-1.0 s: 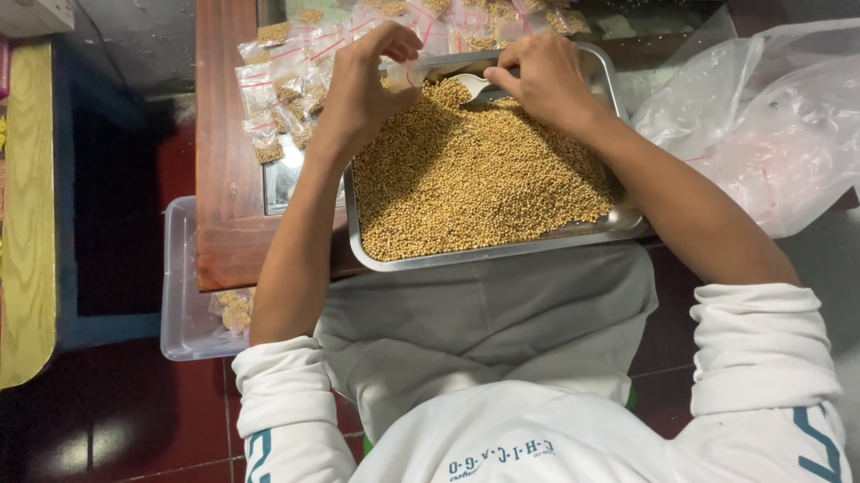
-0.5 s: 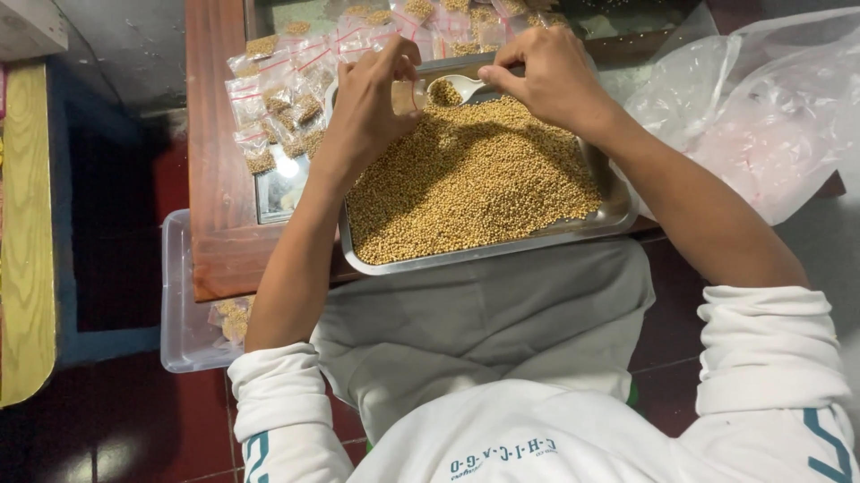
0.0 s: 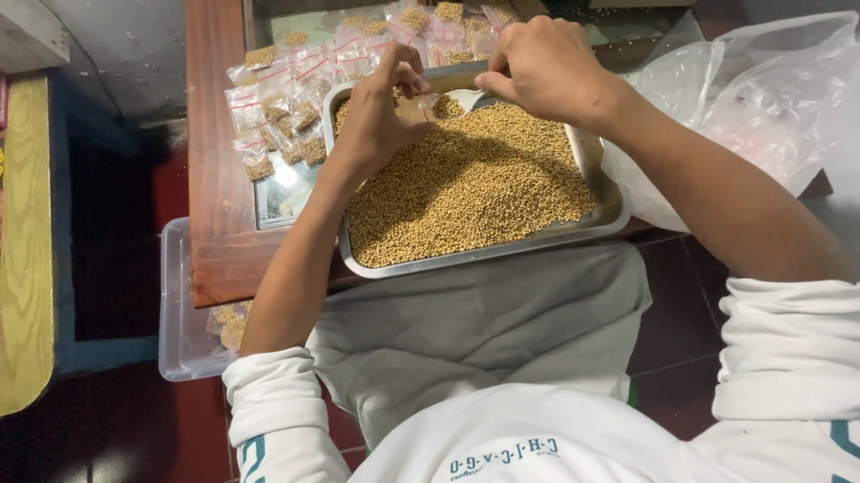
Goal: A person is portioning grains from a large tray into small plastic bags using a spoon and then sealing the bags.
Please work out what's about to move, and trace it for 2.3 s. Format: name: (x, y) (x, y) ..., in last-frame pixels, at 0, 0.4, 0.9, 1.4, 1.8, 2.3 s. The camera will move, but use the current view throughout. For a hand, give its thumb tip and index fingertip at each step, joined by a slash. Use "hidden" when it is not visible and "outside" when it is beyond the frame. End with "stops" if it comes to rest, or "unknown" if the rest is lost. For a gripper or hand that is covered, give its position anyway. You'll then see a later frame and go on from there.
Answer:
white plastic spoon: (473, 98) (467, 102) (450, 119) (434, 135) (441, 159) (444, 158)
small clear zip bag with red seal: (415, 110) (420, 119) (404, 109) (366, 69) (392, 75) (427, 84)
left hand: (426, 120)/(422, 69) (436, 127)/(433, 80) (434, 123)/(416, 52) (398, 77)/(356, 31) (416, 89)/(379, 33) (428, 95)/(411, 56)
right hand: (484, 77)/(499, 77) (472, 73)/(500, 64) (395, 71)/(399, 57) (449, 139)/(450, 130) (447, 160)/(449, 139) (428, 81)/(430, 56)

